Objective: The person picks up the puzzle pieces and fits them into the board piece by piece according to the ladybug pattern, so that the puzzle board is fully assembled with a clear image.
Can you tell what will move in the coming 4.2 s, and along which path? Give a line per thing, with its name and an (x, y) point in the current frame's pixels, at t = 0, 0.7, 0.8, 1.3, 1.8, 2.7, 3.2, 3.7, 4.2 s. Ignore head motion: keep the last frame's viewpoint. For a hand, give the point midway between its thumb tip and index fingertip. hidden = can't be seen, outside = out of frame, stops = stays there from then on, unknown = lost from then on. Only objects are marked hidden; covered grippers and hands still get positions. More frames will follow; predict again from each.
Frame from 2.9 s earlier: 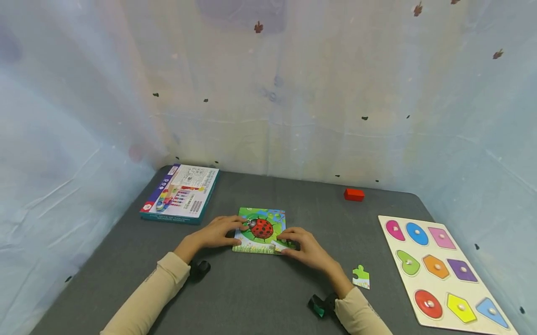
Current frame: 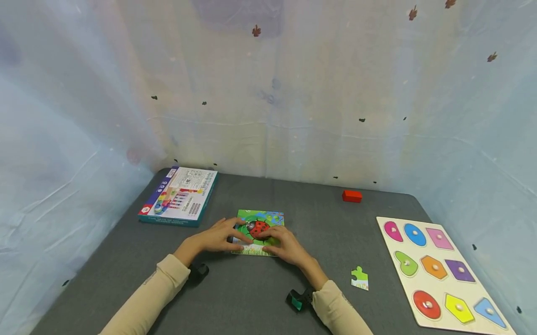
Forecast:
green and white corner jigsaw piece: (360, 278) (360, 278) (360, 278) (360, 278) (359, 277) (342, 270) (292, 253) (277, 247) (276, 246)
left hand: (243, 248) (247, 249) (246, 249) (245, 251) (246, 253) (246, 252) (246, 251) (247, 250) (256, 248)
right hand: (257, 245) (257, 243) (257, 244) (290, 251) (349, 275) (341, 272) (290, 258) (272, 250) (271, 250)

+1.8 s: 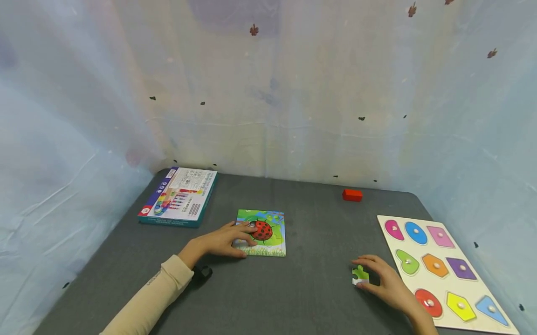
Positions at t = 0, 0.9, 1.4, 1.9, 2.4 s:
green and white corner jigsaw piece: (360, 276) (343, 269) (292, 252) (278, 247) (276, 246)
right hand: (350, 274) (342, 271) (290, 258) (273, 250) (272, 250)

